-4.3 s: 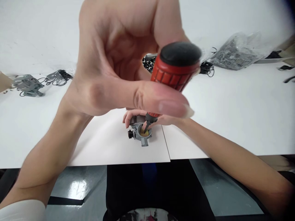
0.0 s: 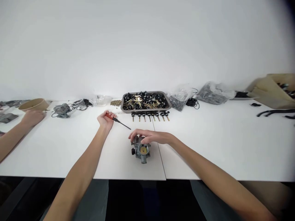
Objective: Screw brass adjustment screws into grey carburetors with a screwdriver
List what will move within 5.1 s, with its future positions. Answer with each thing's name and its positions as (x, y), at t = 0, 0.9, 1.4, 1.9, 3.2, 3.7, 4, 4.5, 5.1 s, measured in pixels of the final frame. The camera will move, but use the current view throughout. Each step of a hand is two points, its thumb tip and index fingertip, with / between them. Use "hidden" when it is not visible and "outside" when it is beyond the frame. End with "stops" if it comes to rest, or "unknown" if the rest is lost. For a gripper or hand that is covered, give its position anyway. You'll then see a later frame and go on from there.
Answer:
grey carburetor with brass plate: (142, 150) (185, 141) hidden hidden hidden hidden hidden hidden hidden
grey carburetor: (62, 110) (62, 110) (62, 110) (62, 110) hidden (63, 112) (70, 116) (141, 129) (147, 140)
left hand: (107, 111)/(107, 113) (105, 111)/(105, 113) (102, 112)/(102, 114) (104, 117)/(102, 113) (71, 106)/(68, 101) (70, 110)/(64, 110) (69, 113)/(63, 114) (143, 128)/(140, 121) (146, 137)/(148, 130)
right hand: (141, 143)/(133, 141) (195, 143)/(186, 140) unknown

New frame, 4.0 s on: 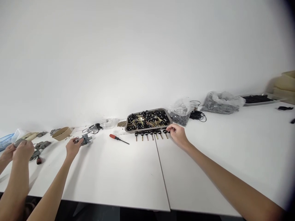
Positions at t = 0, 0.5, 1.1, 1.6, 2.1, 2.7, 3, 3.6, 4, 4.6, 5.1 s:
red-handled screwdriver: (118, 139) (118, 139) (118, 139) (118, 139) (117, 142) (103, 130) (110, 136) (114, 137) stops
grey carburetor: (85, 140) (142, 149) (149, 161) stops
left hand: (83, 138)/(79, 139) (137, 148)/(136, 142) (142, 157)/(144, 150) (115, 136)/(117, 133) (113, 143)/(115, 141) (107, 134)/(106, 132) (109, 137)/(110, 135) (110, 140)/(114, 136) (127, 138)/(131, 135) (132, 139)/(133, 137) (133, 138)/(133, 134)

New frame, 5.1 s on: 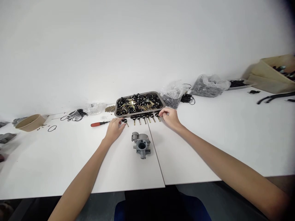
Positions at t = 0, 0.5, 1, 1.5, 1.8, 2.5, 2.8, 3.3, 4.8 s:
brass screw with black head: (126, 122) (127, 123) (125, 124) (123, 126) (124, 134) (128, 142) (126, 143) stops
left hand: (125, 123)/(124, 119) (124, 125)/(122, 125) (127, 126)/(125, 121) (123, 125)/(123, 122) (125, 133)/(127, 128) (128, 140)/(126, 136) (127, 140)/(124, 136) (127, 141)/(121, 136) (127, 141)/(123, 138)
right hand: (165, 115)/(159, 116) (151, 128)/(148, 135) (152, 127)/(149, 134) (152, 128)/(150, 135) (149, 155)/(134, 132) (145, 155)/(132, 132) stops

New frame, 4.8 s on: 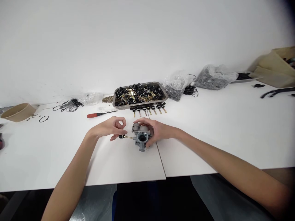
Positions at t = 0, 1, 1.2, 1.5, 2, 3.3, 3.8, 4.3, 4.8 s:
brass screw with black head: (125, 136) (133, 133) stops
left hand: (127, 133)/(122, 129) (134, 134)/(134, 131) (132, 135)/(130, 131) (132, 137)/(130, 139) (133, 139)/(131, 138) (131, 138)/(130, 140) (129, 139)/(127, 139) (130, 138)/(129, 135) (132, 137)/(131, 138)

